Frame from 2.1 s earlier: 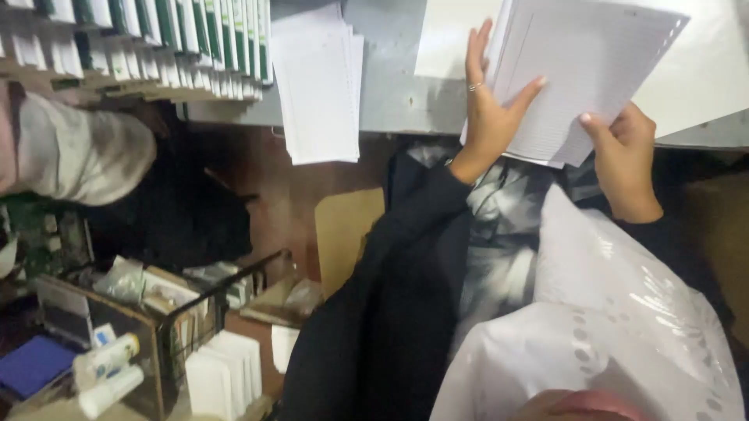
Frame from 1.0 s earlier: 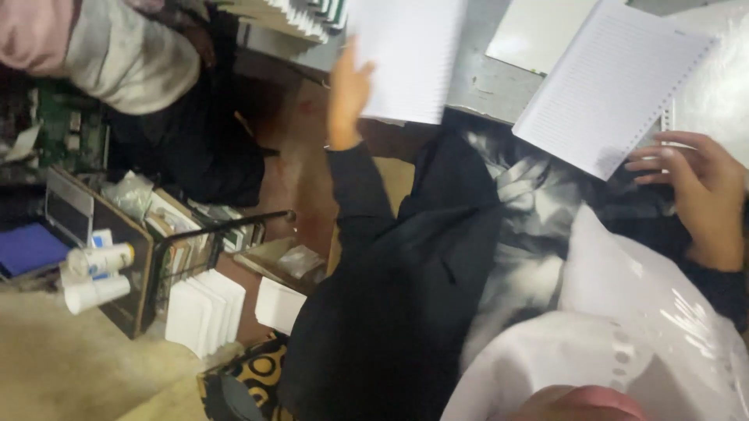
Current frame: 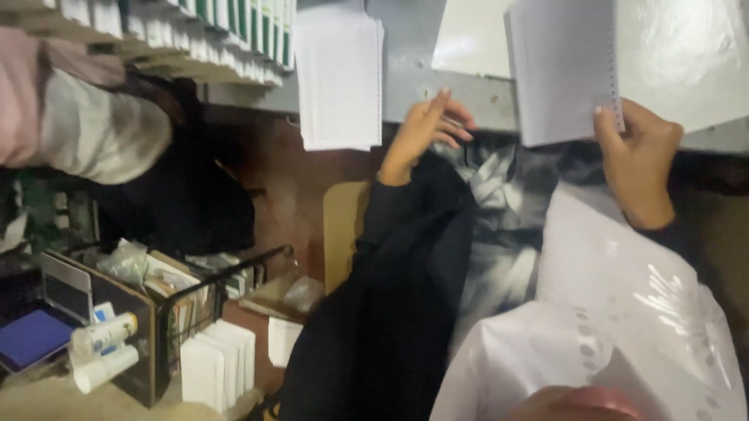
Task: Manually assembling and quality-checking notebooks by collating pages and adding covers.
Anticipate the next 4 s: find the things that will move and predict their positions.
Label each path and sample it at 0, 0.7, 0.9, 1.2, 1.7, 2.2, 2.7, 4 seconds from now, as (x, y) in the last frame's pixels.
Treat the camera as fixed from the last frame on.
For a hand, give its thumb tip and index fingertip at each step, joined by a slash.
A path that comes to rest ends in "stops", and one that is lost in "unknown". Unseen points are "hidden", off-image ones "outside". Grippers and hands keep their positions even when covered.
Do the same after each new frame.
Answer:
stack of punched lined pages with title page: (564, 68) (508, 104) (451, 77) (442, 85) (509, 96) (688, 62) (674, 89) (655, 82)
glossy white back cover: (685, 61) (667, 77) (676, 75) (657, 73) (650, 87) (628, 117) (628, 117) hidden
left hand: (447, 89)/(470, 117) (439, 128)/(446, 108) (389, 118)/(389, 94) (386, 122)/(389, 96) (444, 116)/(452, 95) (572, 74)/(582, 50) (574, 96)/(557, 50) (552, 98)/(538, 68)
right hand: (604, 110)/(622, 144) (604, 137)/(667, 81) (580, 161)/(616, 94) (682, 151)/(634, 139) (713, 159)/(669, 114) (728, 97)/(748, 75) (707, 120)/(728, 88) (680, 126)/(694, 102)

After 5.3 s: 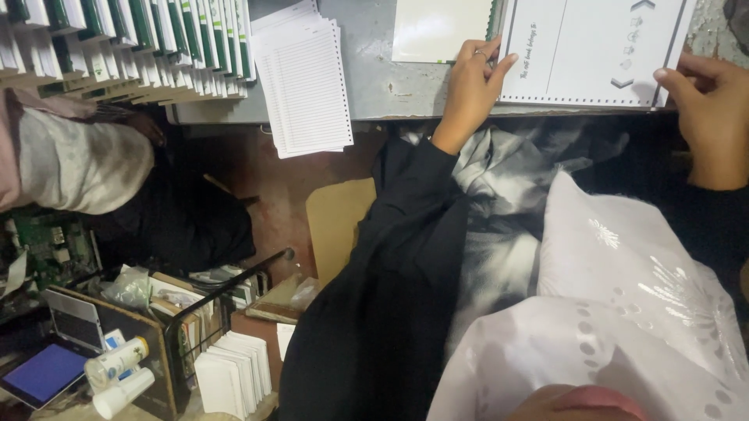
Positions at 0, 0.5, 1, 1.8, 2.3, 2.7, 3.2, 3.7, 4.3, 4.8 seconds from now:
green and white front cover: (441, 29) (441, 29) (447, 25) (478, 67) (537, 58) (589, 38) (592, 45) (591, 46) (580, 64) (568, 102)
left hand: (512, 57)/(497, 35) (509, 56)/(495, 37) (472, 32)/(412, 1) (400, 69)/(395, 72) (432, 49)/(402, 0) (490, 67)/(474, 22) (505, 77)/(492, 38) (503, 77)/(491, 39) (486, 101)/(479, 69) (453, 117)/(461, 134)
right hand: (659, 71)/(671, 55) (660, 69)/(676, 57) (690, 63)/(696, 47) (679, 53)/(594, 75) (562, 93)/(599, 90) (682, 55)/(698, 28) (647, 73)/(704, 26) (644, 76)/(691, 33) (641, 111)/(707, 84) (626, 132)/(663, 111)

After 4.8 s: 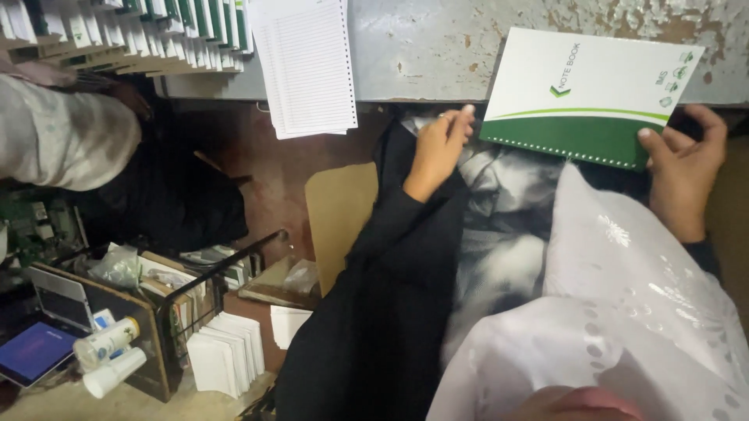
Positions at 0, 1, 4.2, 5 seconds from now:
green and white front cover: (589, 98) (597, 54) hidden hidden
left hand: (467, 110)/(472, 127) (492, 66)/(476, 33) outside outside
right hand: (645, 132)/(687, 112) (674, 69)/(679, 70) outside (533, 53)/(515, 49)

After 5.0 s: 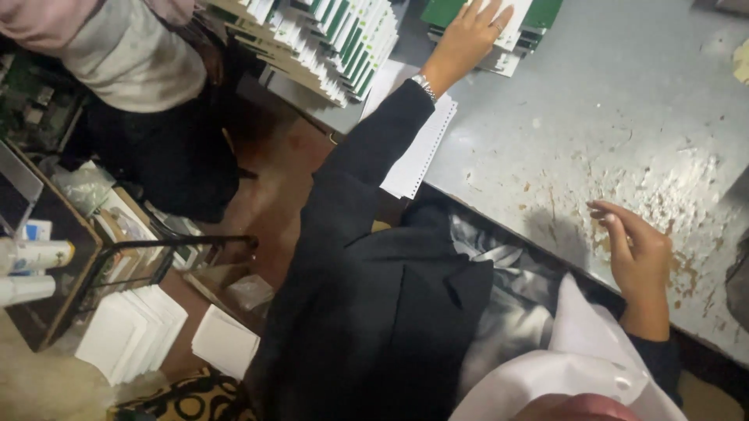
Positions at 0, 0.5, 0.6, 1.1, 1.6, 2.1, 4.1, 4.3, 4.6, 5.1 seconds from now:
green and white front cover: (482, 14) (470, 10) (483, 31) (582, 197) (649, 250) (519, 142) (532, 149) stops
stack of punched lined pages with title page: hidden hidden hidden (520, 148) (585, 196) (619, 225) (523, 219) (525, 216) (535, 233) (581, 214)
left hand: (480, 28)/(510, 5) (475, 16)/(498, 1) (464, 11)/(479, 11) (542, 225)/(567, 220) (581, 276)/(620, 277) (470, 159)/(469, 141) (492, 194)/(527, 212) (488, 184)/(528, 203) (485, 186)/(525, 208) (550, 213)/(543, 182)
right hand: (610, 216)/(596, 206) (611, 222)/(593, 213) (620, 221)/(598, 212) (649, 205)/(613, 158) (633, 263)/(647, 239) (625, 253)/(655, 225) unknown

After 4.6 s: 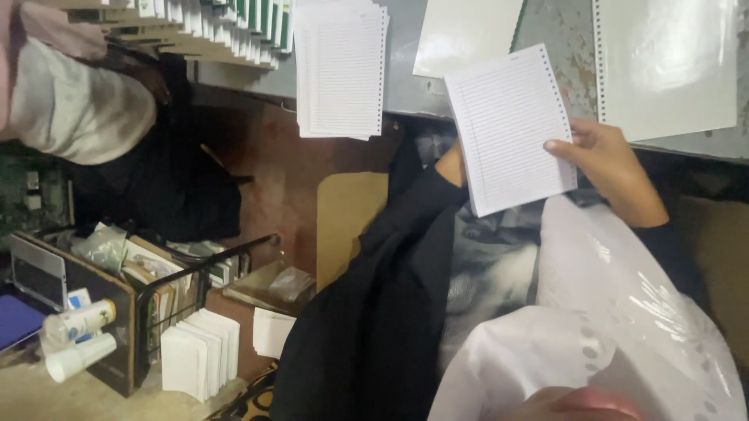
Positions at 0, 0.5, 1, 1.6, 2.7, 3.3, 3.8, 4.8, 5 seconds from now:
stack of punched lined pages with title page: (510, 129) (549, 86) (575, 83) (588, 75) (553, 91) (559, 103) (554, 118) (549, 126) (549, 125)
left hand: (444, 99)/(496, 106) (513, 100)/(497, 68) (535, 110)/(507, 50) (540, 122)/(539, 85) (548, 80)/(545, 65) (566, 76)/(574, 85) (569, 100)/(568, 87) stops
right hand: (548, 145)/(544, 124) (579, 110)/(601, 91) (603, 104)/(637, 84) (608, 91)/(623, 73) (591, 99)/(605, 80) (589, 93)/(608, 54) (559, 113)/(594, 71) (564, 124)/(594, 84) (566, 123)/(592, 84)

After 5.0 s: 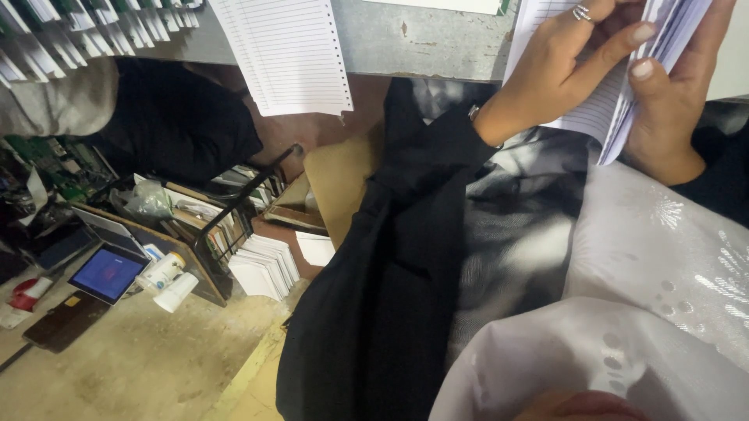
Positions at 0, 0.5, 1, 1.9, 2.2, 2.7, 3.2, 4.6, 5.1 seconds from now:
left hand: (642, 38)/(645, 11) (644, 44)/(652, 3) (645, 43)/(653, 5) (628, 40)/outside (646, 50)/outside (623, 32)/outside (652, 47)/(652, 9) (654, 48)/(656, 7) (611, 27)/outside
right hand: (640, 60)/outside (625, 59)/outside (626, 62)/outside (625, 65)/outside (625, 62)/outside (626, 66)/outside (624, 65)/outside (625, 69)/outside (718, 50)/outside

